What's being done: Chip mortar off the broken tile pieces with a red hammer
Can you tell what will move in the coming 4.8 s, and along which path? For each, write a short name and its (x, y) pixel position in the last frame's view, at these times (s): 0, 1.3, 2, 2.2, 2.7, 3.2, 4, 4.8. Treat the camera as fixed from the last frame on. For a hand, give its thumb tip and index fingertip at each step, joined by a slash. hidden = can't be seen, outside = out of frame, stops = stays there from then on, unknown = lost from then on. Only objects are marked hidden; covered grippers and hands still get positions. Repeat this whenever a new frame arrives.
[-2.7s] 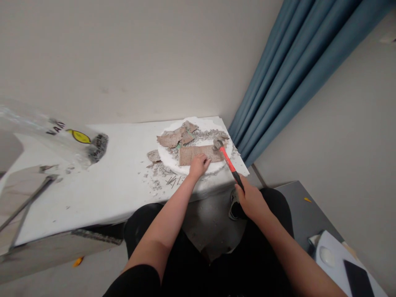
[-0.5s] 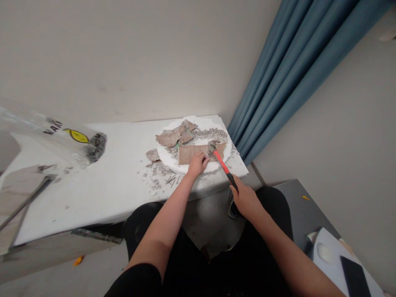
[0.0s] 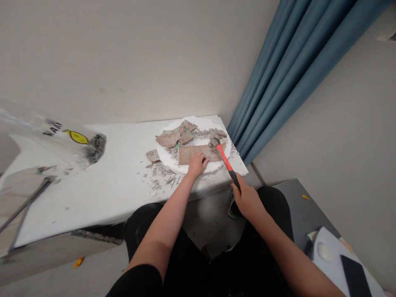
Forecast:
right hand: (233, 186)/(232, 175) (234, 186)/(233, 175) (233, 187)/(232, 176) (234, 187)/(233, 176) (230, 191)/(231, 196) (229, 186)/(230, 192) stops

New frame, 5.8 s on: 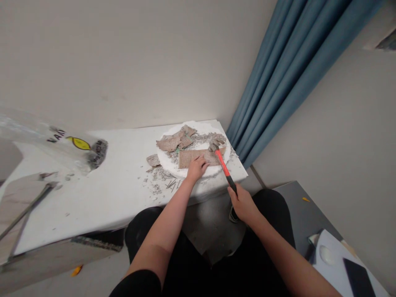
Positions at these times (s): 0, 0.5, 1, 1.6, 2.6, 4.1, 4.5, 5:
red and black claw hammer: (225, 167) (227, 167) (224, 173) (221, 173) (231, 171) (220, 177) (220, 177) (232, 171)
left hand: (208, 165)/(208, 167) (208, 165)/(208, 167) (208, 165)/(208, 167) (207, 169)/(205, 163) (169, 185)/(169, 186) (172, 185)/(174, 185) (166, 183)/(166, 178) (205, 161)/(202, 163)

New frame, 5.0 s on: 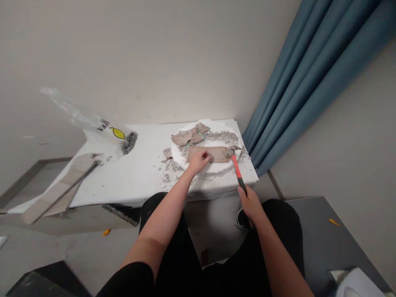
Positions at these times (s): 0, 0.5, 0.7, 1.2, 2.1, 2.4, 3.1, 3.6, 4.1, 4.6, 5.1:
red and black claw hammer: (238, 171) (236, 171) (236, 171) (236, 172) (235, 166) (229, 169) (232, 166) (233, 165) (233, 167) (229, 167) (230, 169)
left hand: (211, 157)/(208, 159) (215, 157)/(212, 160) (215, 158)/(213, 160) (216, 158)/(213, 162) stops

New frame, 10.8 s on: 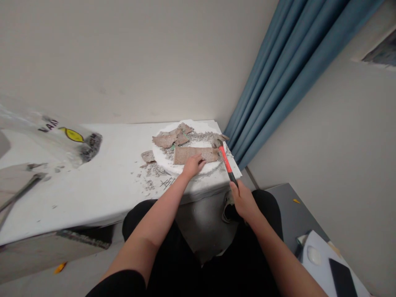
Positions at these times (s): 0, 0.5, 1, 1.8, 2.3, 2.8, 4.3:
red and black claw hammer: (227, 164) (217, 166) (223, 161) (221, 167) (220, 168) (221, 168) hidden
left hand: (205, 163)/(205, 163) (205, 169)/(200, 155) (207, 171)/(200, 154) (211, 168)/(207, 158) (213, 170)/(207, 158) (213, 171)/(207, 157) (206, 161)/(206, 161)
right hand: (231, 184)/(229, 190) (223, 187)/(222, 193) (228, 181)/(228, 187) stops

